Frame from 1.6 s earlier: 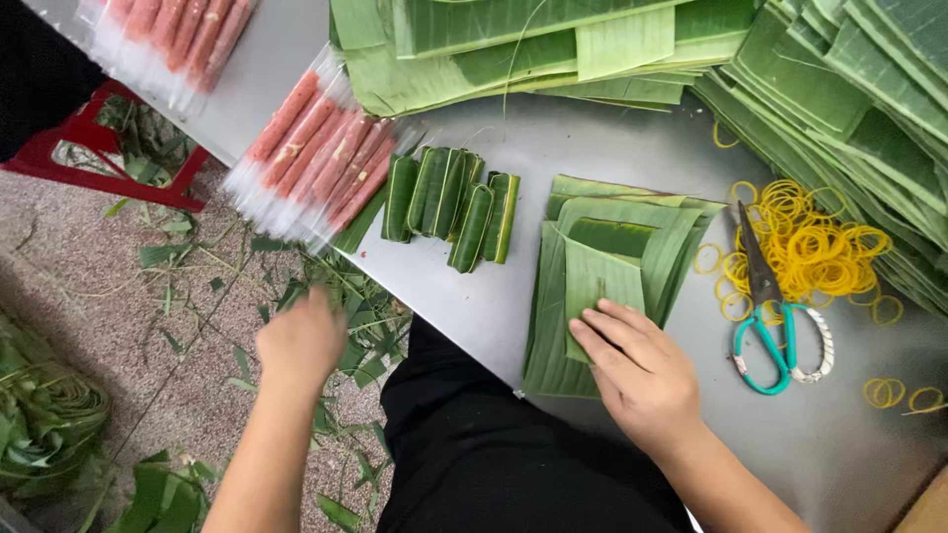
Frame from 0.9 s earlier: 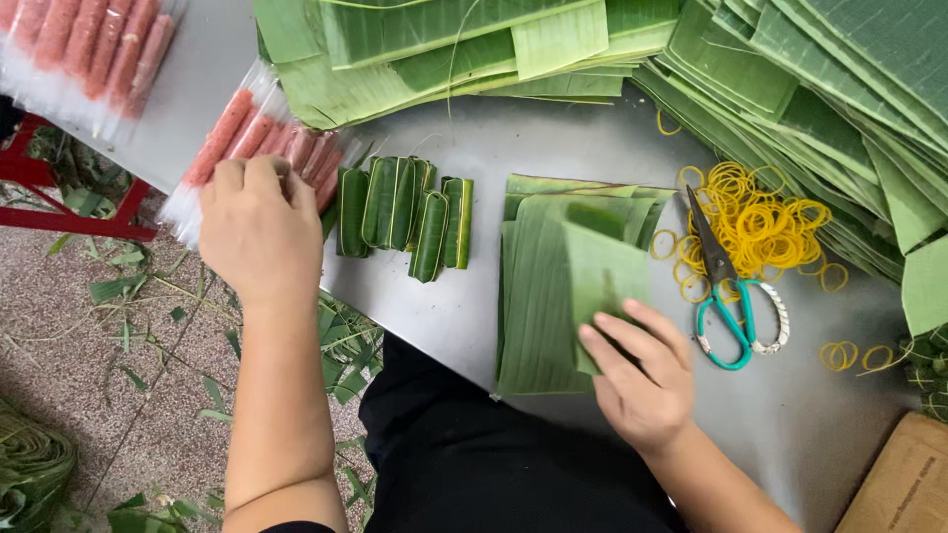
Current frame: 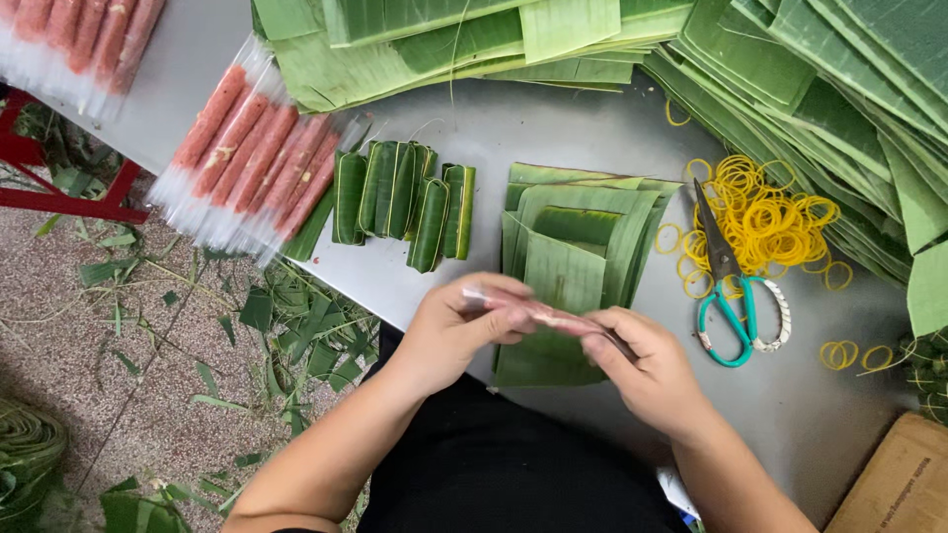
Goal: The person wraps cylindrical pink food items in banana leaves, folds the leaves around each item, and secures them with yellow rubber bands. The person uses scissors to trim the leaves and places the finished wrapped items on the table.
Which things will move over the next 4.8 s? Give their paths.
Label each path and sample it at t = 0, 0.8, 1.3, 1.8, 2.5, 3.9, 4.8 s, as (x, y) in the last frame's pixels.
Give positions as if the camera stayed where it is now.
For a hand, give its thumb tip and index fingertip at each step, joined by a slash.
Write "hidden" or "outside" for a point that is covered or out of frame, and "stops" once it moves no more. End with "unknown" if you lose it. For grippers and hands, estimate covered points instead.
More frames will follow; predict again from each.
pink sausage in clear plastic: (536, 312) (556, 316) hidden hidden hidden hidden hidden
banana leaf wrapper: (560, 284) (560, 284) (560, 284) (576, 285) (595, 294) (607, 200) (564, 291)
left hand: (519, 309)/(531, 298) (542, 338)/(549, 306) (547, 299)/(541, 278) (530, 384)/(529, 373) (558, 319)/(559, 292) (557, 214)/(578, 162) (546, 329)/(555, 244)
right hand: (588, 344)/(578, 333) (574, 345)/(572, 312) (582, 307)/(585, 279) (577, 328)/(577, 301) (574, 337)/(576, 300) (596, 232)/(604, 182) (544, 365)/(538, 300)

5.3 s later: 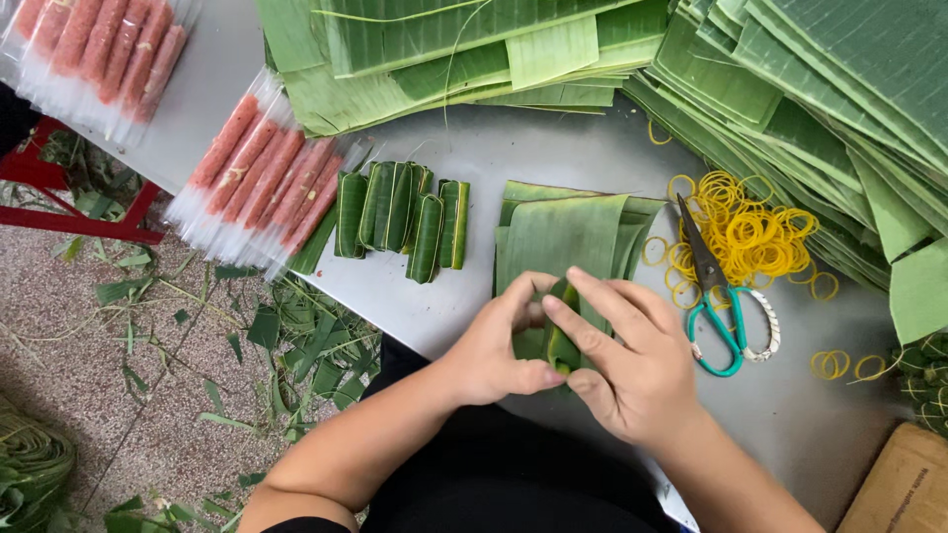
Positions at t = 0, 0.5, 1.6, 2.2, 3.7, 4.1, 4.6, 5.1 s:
banana leaf wrapper: (563, 329) (578, 369) (565, 331) (511, 296) (537, 313) (553, 349) (359, 243) (361, 220)
yellow rubber band: hidden hidden hidden hidden (586, 321) (582, 356) hidden hidden
left hand: (562, 383)/(568, 291) (550, 373)/(585, 341) (572, 385)/(560, 277) (494, 362)/(539, 244) (563, 362)/(523, 254) (547, 423)/(576, 280) (376, 290)/(340, 187) (376, 257)/(341, 184)
right hand: (564, 379)/(558, 308) (565, 377)/(558, 355) (630, 190)/(635, 192) (571, 291)/(568, 288) (569, 333)/(546, 282) (596, 317)/(557, 303) (591, 56)/(589, 30) (684, 24)/outside

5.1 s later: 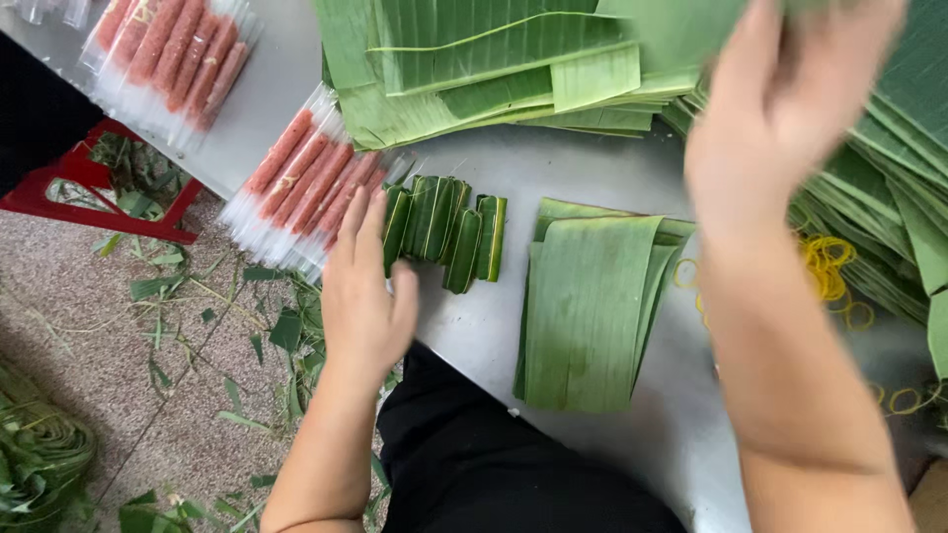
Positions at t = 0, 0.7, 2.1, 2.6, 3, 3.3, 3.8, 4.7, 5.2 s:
banana leaf wrapper: (681, 30) (508, 205) (573, 291) stops
long green banana leaf strip: hidden hidden hidden (289, 200) (496, 211) (468, 226) (499, 231) (552, 424) (614, 290)
pale green banana leaf strip: (595, 77) (595, 77) (595, 77) (595, 77) (595, 77) (576, 77) (507, 224) (576, 211) (615, 204)
left hand: (407, 263)/(378, 191) (447, 229)/(465, 224) (507, 272)/(548, 256) (349, 195)/(374, 176) (539, 285)/(560, 256) (499, 271)/(522, 244) (527, 268)/(557, 239) (589, 383)/(592, 376) (360, 214)/(343, 183)
right hand: (721, 50)/(776, 17) (769, 320)/(709, 357) unknown

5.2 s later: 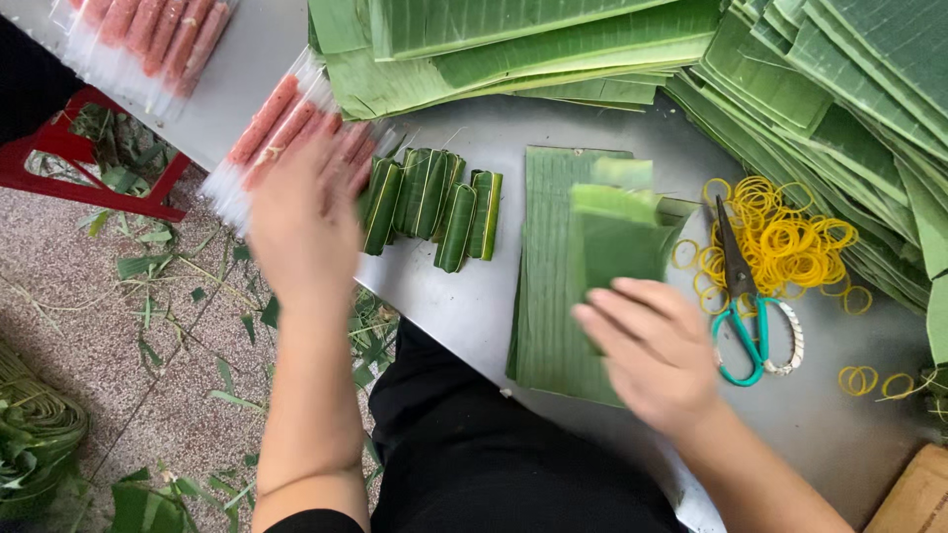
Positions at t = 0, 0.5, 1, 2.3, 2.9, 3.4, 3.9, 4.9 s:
banana leaf wrapper: (560, 274) (560, 274) (560, 274) (560, 274) (597, 270) (596, 246) (598, 231) (604, 201)
long green banana leaf strip: (618, 266) (581, 283) (586, 289) (587, 265) (591, 298) (605, 292) (595, 282) hidden
pale green banana leaf strip: (622, 176) (595, 219) (598, 218) (599, 214) (603, 253) (602, 251) (599, 252) hidden
pink sausage in clear plastic: hidden (282, 106) (559, 317) hidden (551, 310) hidden hidden hidden
left hand: (353, 185)/(335, 151) (280, 132)/(256, 116) (530, 305)/(553, 304) (570, 305)/(572, 284) (565, 390)/(573, 369) (581, 293)/(578, 267) (583, 299)/(582, 275) (575, 227)/(588, 188)
right hand: (604, 340)/(587, 309) (548, 361)/(542, 319) (607, 337)/(596, 343) (598, 310)/(602, 280) (608, 347)/(602, 312) (615, 317)/(632, 284) (605, 307)/(607, 277) (615, 231)/(607, 203)

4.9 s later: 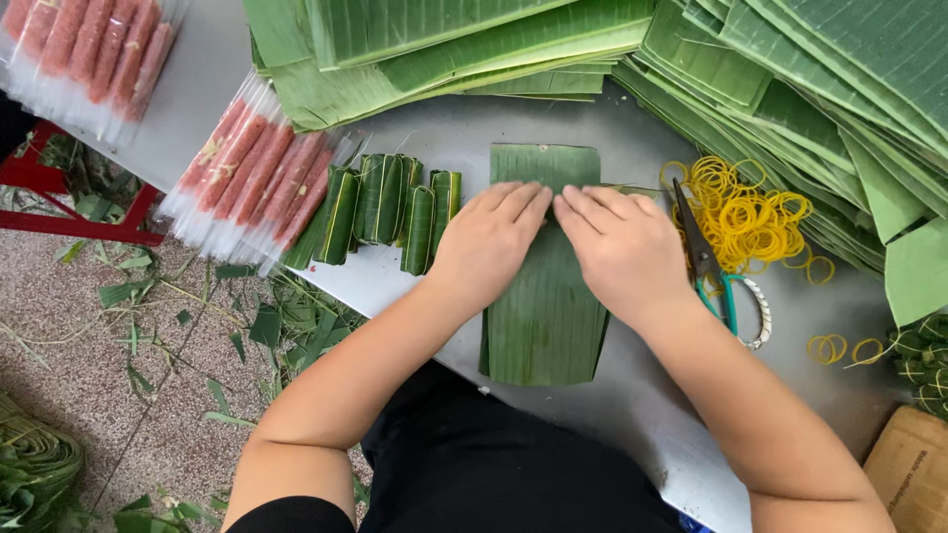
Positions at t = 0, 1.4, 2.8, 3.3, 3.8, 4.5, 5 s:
banana leaf wrapper: (550, 200) (581, 342) (571, 352) (582, 336) (568, 316) (550, 310) (517, 269)
yellow rubber band: hidden hidden hidden hidden (650, 246) (583, 283) (528, 314)
left hand: (534, 227)/(542, 187) (557, 391)/(568, 259) (551, 413)/(574, 299) (568, 385)/(575, 276) (568, 370)/(550, 257) (551, 364)/(532, 254) (496, 288)/(525, 229)
right hand: (573, 227)/(561, 200) (581, 393)/(589, 299) (590, 308)/(574, 289) (601, 292)/(576, 287) (641, 260)/(649, 246) (605, 325)/(587, 330) (547, 371)/(553, 358)

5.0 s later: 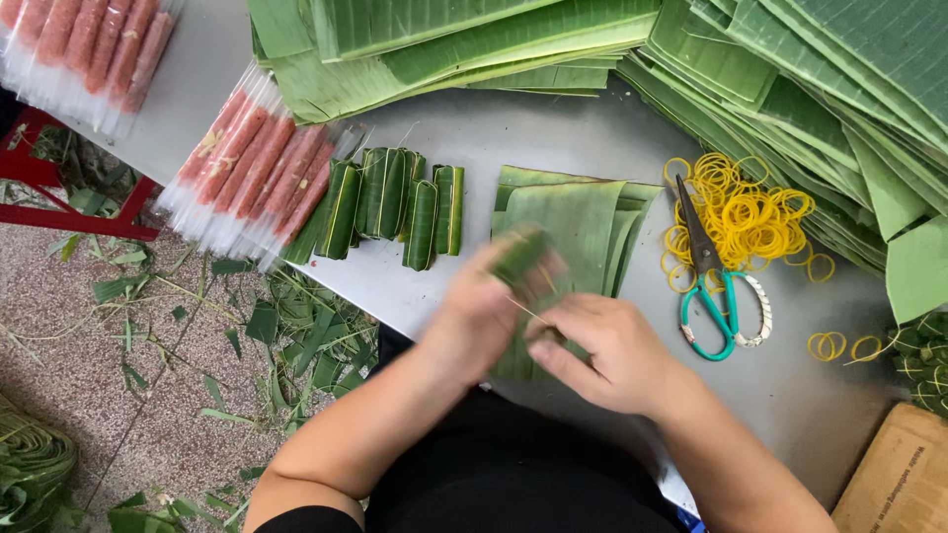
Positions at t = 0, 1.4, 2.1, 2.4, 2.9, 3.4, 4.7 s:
banana leaf wrapper: (520, 262) (466, 313) (354, 201) (350, 198) (343, 192) (335, 185) (335, 185)
large banana leaf sheet: (437, 25) (437, 25) outside (446, 104) (591, 116) hidden (746, 82)
dark green banana leaf strip: hidden hidden hidden hidden (311, 195) (202, 140) (547, 360)
left hand: (499, 281)/(527, 223) (468, 371)/(463, 247) (378, 232)/(334, 171) (254, 175)/(362, 132) (334, 181)/(349, 192) (331, 233)/(337, 215) (555, 357)/(546, 347)
right hand: (550, 365)/(555, 352) (542, 251)/(536, 260) outside (641, 123)/(627, 128) (686, 161)/(687, 131) (792, 178)/(789, 133) (549, 321)/(588, 325)

